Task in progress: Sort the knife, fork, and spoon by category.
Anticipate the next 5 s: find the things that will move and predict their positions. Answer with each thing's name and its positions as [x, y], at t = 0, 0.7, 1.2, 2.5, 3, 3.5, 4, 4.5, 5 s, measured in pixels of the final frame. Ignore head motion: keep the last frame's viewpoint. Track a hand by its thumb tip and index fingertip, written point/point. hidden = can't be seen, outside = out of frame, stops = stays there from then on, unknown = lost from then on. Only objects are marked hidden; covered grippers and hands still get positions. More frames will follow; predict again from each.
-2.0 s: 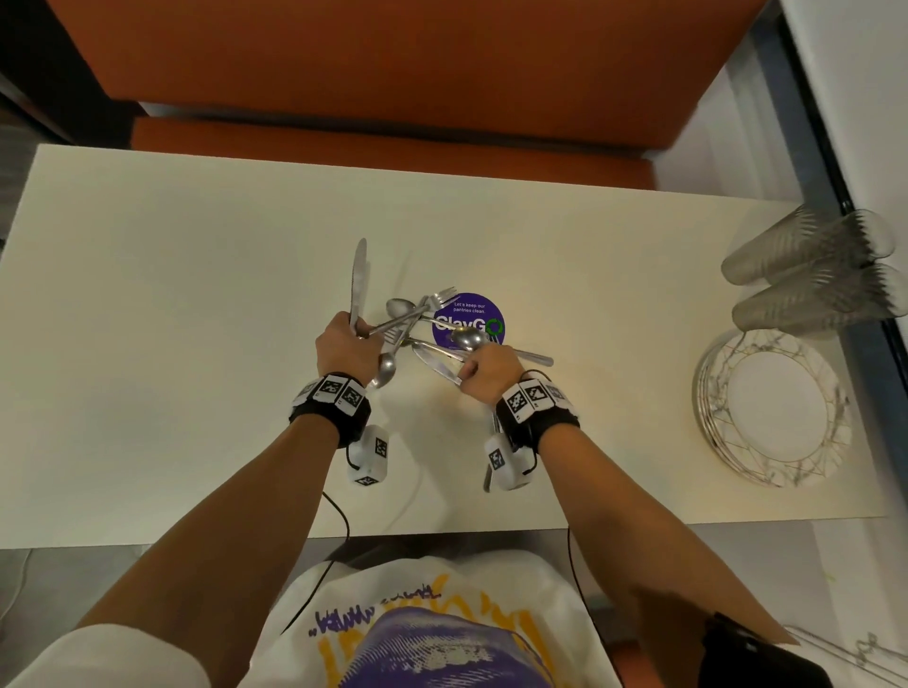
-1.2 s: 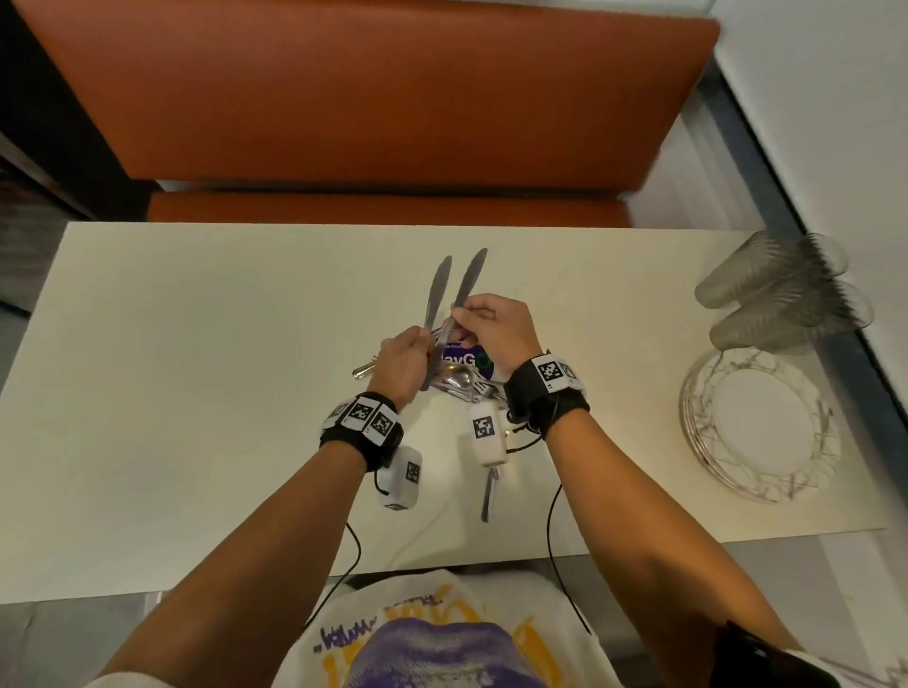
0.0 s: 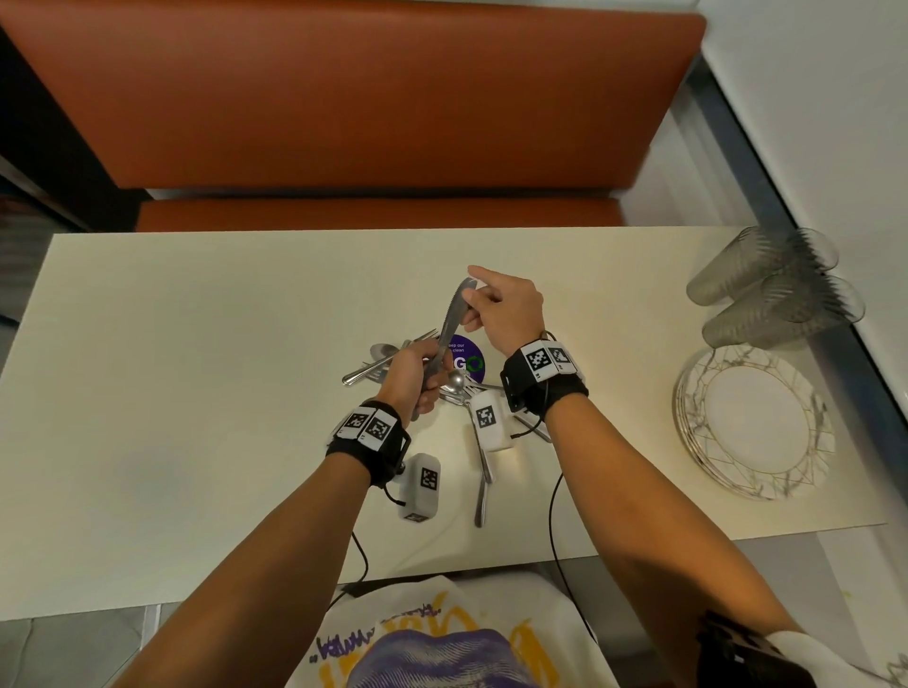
silver table knives: [448, 329] [463, 291] [476, 287] [458, 312] [449, 334] stops
silver spoons: [472, 406] [472, 406] [472, 406] [472, 406] [472, 406] [472, 406] [419, 342] [414, 368] [431, 379]
silver spoon: [482, 485] [482, 485] [482, 485] [482, 485] [482, 485] [482, 485] [482, 485] [482, 485] [488, 456]
left hand: [438, 347]/[446, 365] [427, 326]/[430, 315] [433, 320]/[434, 316] [420, 337]/[422, 333] [413, 345]/[422, 337] [392, 371]/[406, 363] [401, 342]/[411, 346] [412, 353]/[422, 360] [428, 386]/[439, 392]
right hand: [473, 291]/[469, 270] [511, 283]/[505, 279] [506, 308]/[504, 307] [496, 340]/[496, 335] [488, 378]/[481, 370] [486, 389]/[489, 388] [437, 353]/[434, 352] [496, 385]/[489, 380] [504, 411]/[502, 409]

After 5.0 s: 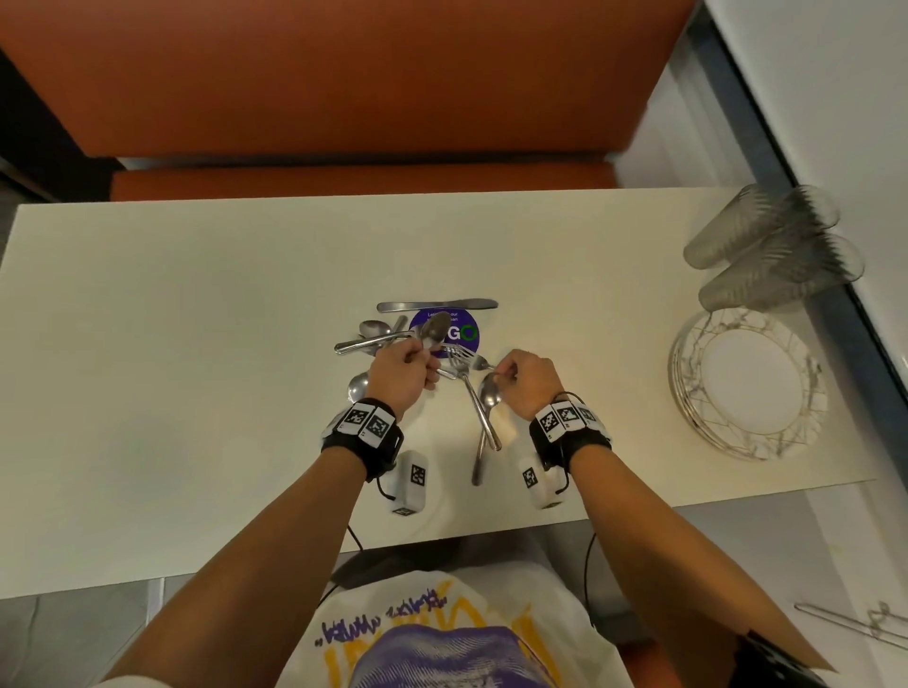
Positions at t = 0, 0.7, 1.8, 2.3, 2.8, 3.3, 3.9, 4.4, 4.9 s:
silver spoons: [424, 348] [445, 348] [306, 374] [321, 336] [367, 321] [373, 337] [319, 341] [325, 343] [336, 307]
silver spoon: [484, 426] [465, 360] hidden hidden hidden hidden hidden hidden hidden
silver spoon: [372, 369] [372, 369] [372, 369] [381, 354] [377, 309] hidden hidden hidden hidden
silver spoon: [377, 331] [377, 331] [377, 331] hidden hidden hidden [376, 332] [379, 350] [389, 312]
left hand: [421, 355]/[433, 361] [441, 353]/[458, 351] [300, 397]/[325, 395] [318, 359]/[341, 363] [362, 342]/[384, 346] [363, 343]/[389, 351] [314, 360]/[332, 363] [319, 361]/[338, 363] [330, 326]/[353, 331]
right hand: [499, 380]/[498, 377] [498, 312]/[498, 309] [381, 372]/[367, 364] [386, 348]/[384, 347] [377, 309]/[388, 307] [376, 304]/[386, 301] [380, 326]/[368, 320] [377, 337]/[373, 338] [403, 265]/[405, 259]

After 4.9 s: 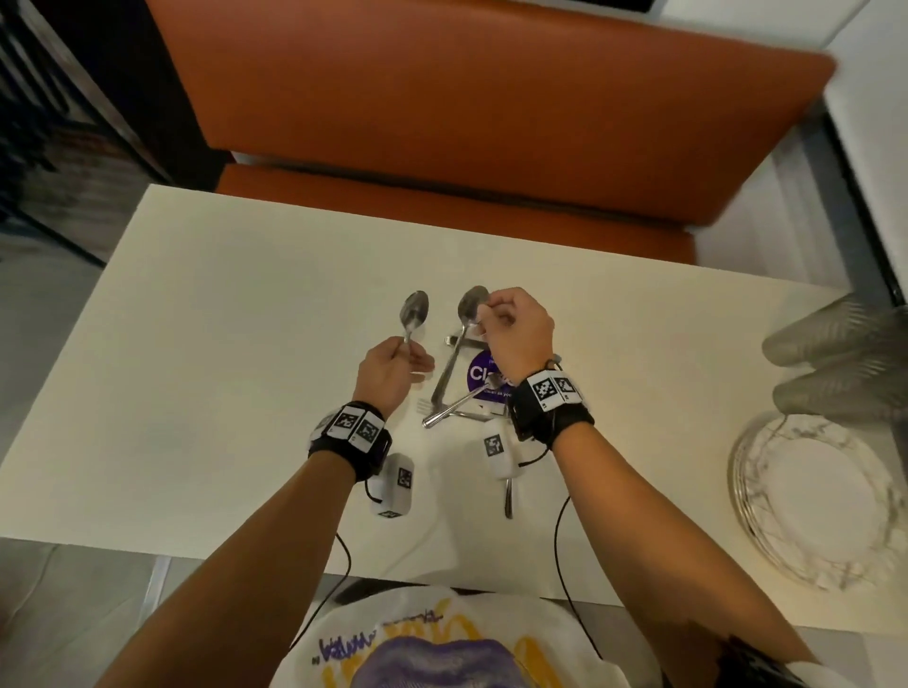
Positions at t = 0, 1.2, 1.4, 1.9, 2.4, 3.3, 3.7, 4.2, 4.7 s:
silver spoons: [409, 333] [573, 346] [574, 348] [544, 351] [538, 353] [541, 359] [507, 380] stops
silver forks: [461, 401] [461, 401] [461, 401] [461, 401] [461, 401] [461, 401] [463, 404] [467, 375] [469, 374]
silver fork: [578, 435] [578, 435] [578, 435] [578, 435] [578, 435] [578, 435] [578, 435] [578, 435] [542, 422]
left hand: [400, 350]/[421, 360] [502, 394]/[501, 384] [483, 398]/[486, 394] [470, 371]/[471, 357] [470, 370]/[470, 365] [465, 375]/[466, 360] [472, 408]/[465, 402] [470, 387]/[476, 397] [469, 390]/[480, 396]
right hand: [485, 308]/[488, 303] [586, 360]/[582, 350] [584, 363]/[582, 357] [554, 377]/[549, 373] [551, 375]/[552, 371] [553, 378]/[565, 372] [523, 379]/[525, 381] [503, 350]/[504, 353] [542, 416]/[545, 412]

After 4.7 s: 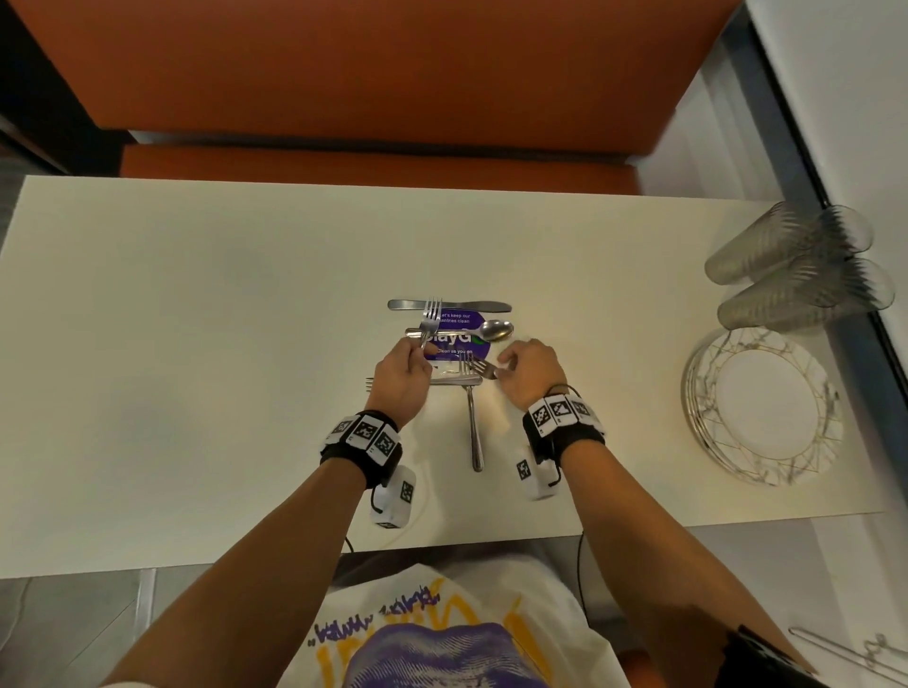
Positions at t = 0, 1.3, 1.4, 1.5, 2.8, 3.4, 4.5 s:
silver forks: [424, 338] [439, 362] [439, 361] [439, 362] [383, 335] [421, 335] [416, 349]
silver fork: [437, 382] [437, 382] [437, 382] [437, 382] [410, 333] hidden hidden
left hand: [419, 353]/[432, 357] [430, 357]/[450, 362] [431, 356]/[452, 363] [432, 354]/[451, 363] [375, 336]/[393, 341] [409, 339]/[428, 345] [402, 362]/[417, 376]
right hand: [498, 368]/[500, 363] [461, 315]/[465, 310] [460, 314]/[464, 314] [463, 314]/[466, 313] [407, 327]/[409, 325] [429, 301]/[439, 300] [473, 366]/[473, 364]

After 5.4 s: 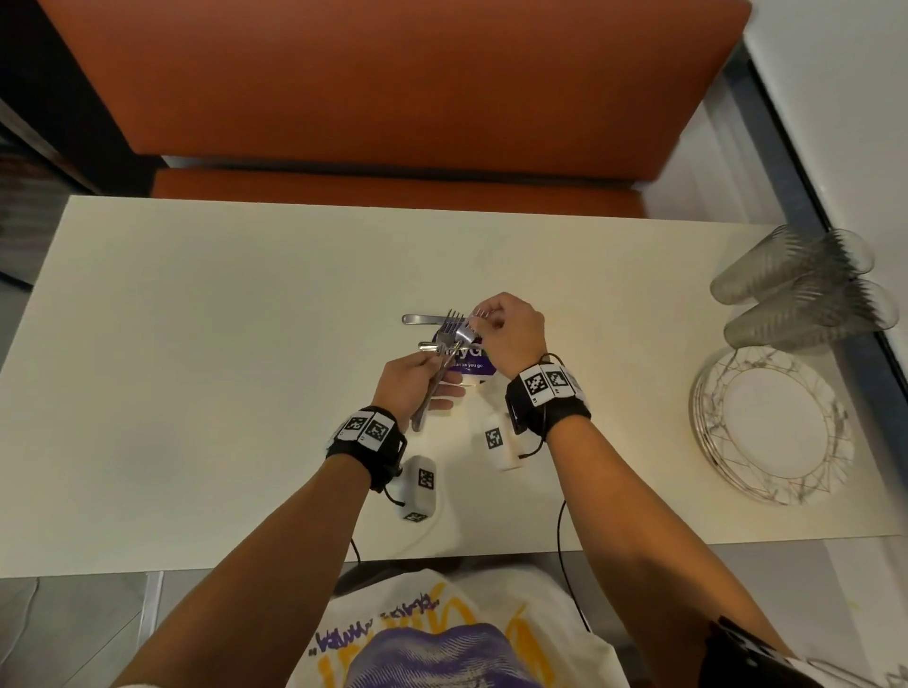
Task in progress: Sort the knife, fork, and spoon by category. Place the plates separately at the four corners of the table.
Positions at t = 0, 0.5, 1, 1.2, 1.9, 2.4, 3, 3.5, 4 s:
silver forks: [436, 366] [447, 374] [478, 363] [480, 367] [483, 368] [475, 370] stops
stack of marbled white plates: [773, 423] [773, 423] [773, 423] [773, 423] [773, 423] [773, 423] [773, 423] [774, 422] [671, 381]
left hand: [434, 361]/[452, 367] [451, 359]/[466, 372] [452, 372]/[452, 363] [452, 369]/[457, 363] [457, 371]/[457, 359] [571, 357]/[578, 357] [735, 384]/[709, 357] [721, 403]/[689, 374] [630, 329]/[596, 335]
right hand: [474, 317]/[478, 315] [475, 328]/[475, 319] [517, 358]/[519, 354] [512, 368]/[517, 367] [519, 365]/[526, 365] [649, 382]/[640, 373] [828, 419]/[822, 406] [814, 429]/[837, 415] [707, 373]/[732, 374]

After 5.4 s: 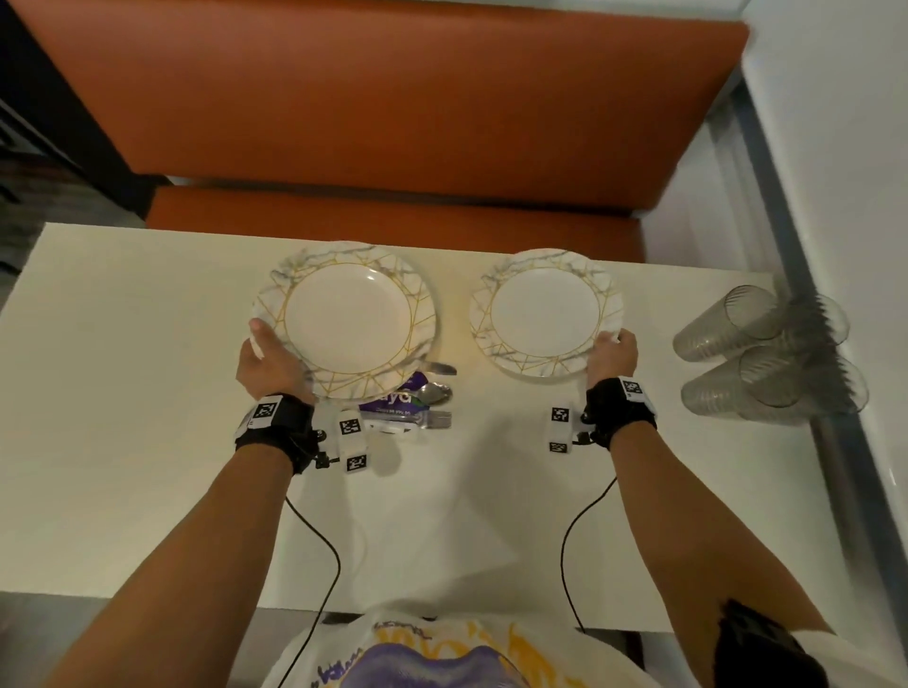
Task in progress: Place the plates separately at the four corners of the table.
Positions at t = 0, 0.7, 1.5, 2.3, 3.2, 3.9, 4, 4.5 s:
stack of marbled white plates: [345, 318] [383, 332] [439, 377] [349, 439] [350, 455] [318, 469] [300, 464] [176, 433]
marbled white plate: hidden hidden hidden [544, 514] [540, 531] [514, 562] stops
left hand: [248, 319]/[251, 341] [293, 322]/[302, 334] [343, 354]/[354, 371] [270, 418]/[286, 416] [267, 427]/[286, 427] [221, 438]/[252, 440] [182, 436]/[232, 453] [48, 447]/[110, 451]
right hand: [603, 334]/[607, 331] [582, 350]/[595, 349] [489, 347]/[517, 316] [607, 527]/[632, 523] [599, 541]/[627, 540] [389, 473]/[419, 446] [378, 465]/[402, 440] [384, 324]/[392, 304]

